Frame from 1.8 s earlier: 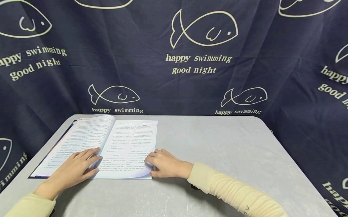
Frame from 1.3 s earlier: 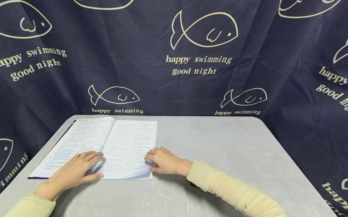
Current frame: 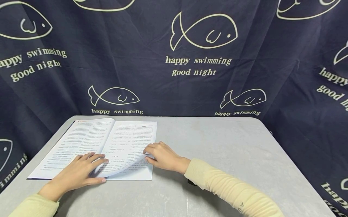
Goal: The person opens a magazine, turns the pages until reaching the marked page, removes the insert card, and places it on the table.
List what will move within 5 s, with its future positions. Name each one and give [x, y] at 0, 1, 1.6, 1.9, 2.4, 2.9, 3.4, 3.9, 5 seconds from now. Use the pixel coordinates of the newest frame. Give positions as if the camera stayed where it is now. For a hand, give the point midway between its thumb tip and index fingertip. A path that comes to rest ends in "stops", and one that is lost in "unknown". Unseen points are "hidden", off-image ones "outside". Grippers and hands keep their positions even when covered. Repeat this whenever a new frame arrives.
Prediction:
left hand: [109, 172] [108, 167] [105, 162] [104, 159] [101, 156] [101, 157] [101, 158] stops
right hand: [147, 157] [148, 152] [148, 152] [147, 156] [147, 163] [147, 167] [148, 171] [148, 174] [148, 174]

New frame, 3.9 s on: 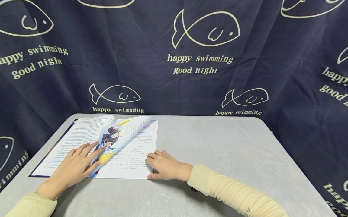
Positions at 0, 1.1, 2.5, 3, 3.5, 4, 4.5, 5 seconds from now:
left hand: [105, 156] [106, 157] [104, 159] [102, 160] [102, 161] [103, 162] [105, 162] [108, 166]

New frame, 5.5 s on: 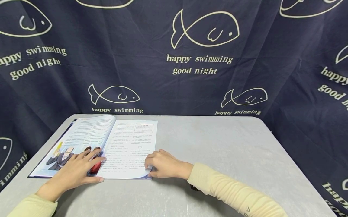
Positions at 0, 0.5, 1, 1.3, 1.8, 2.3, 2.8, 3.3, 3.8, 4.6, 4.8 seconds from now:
left hand: [107, 170] [106, 169] [105, 167] [104, 164] [104, 156] [107, 158] [107, 161] [106, 159] [103, 159] [103, 161] [102, 162]
right hand: [151, 174] [148, 171] [147, 161] [147, 158] [147, 162] [147, 168] [148, 171] [149, 172] [151, 173] stops

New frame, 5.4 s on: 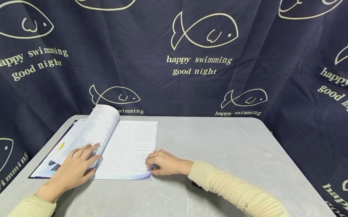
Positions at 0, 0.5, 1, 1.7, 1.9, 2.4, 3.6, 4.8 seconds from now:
left hand: [100, 164] [102, 166] [107, 168] [109, 172] [109, 171] [109, 170] [105, 158] [106, 156]
right hand: [153, 173] [152, 172] [150, 169] [147, 162] [147, 160] [146, 158] [148, 154] [149, 172]

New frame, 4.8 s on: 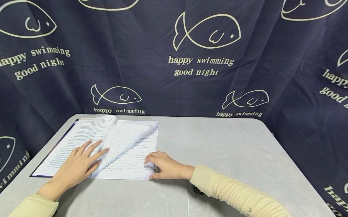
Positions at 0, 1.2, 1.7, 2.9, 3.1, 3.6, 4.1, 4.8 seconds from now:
left hand: [107, 156] [105, 156] [104, 158] [101, 160] [101, 161] [103, 164] [106, 166] [109, 170]
right hand: [150, 172] [150, 175] [151, 175] [153, 173] [153, 173] [152, 171] [152, 169] [150, 163]

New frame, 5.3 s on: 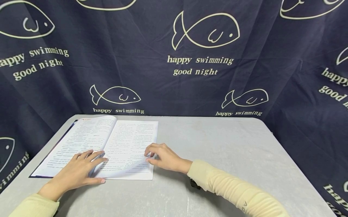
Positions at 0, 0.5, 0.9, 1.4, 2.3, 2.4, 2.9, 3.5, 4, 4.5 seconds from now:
left hand: [109, 171] [109, 170] [109, 168] [107, 164] [103, 154] [103, 154] [104, 156] [106, 159] [106, 158] [103, 158]
right hand: [148, 159] [149, 157] [149, 155] [151, 149] [150, 160] [150, 162] [149, 169] [149, 173] stops

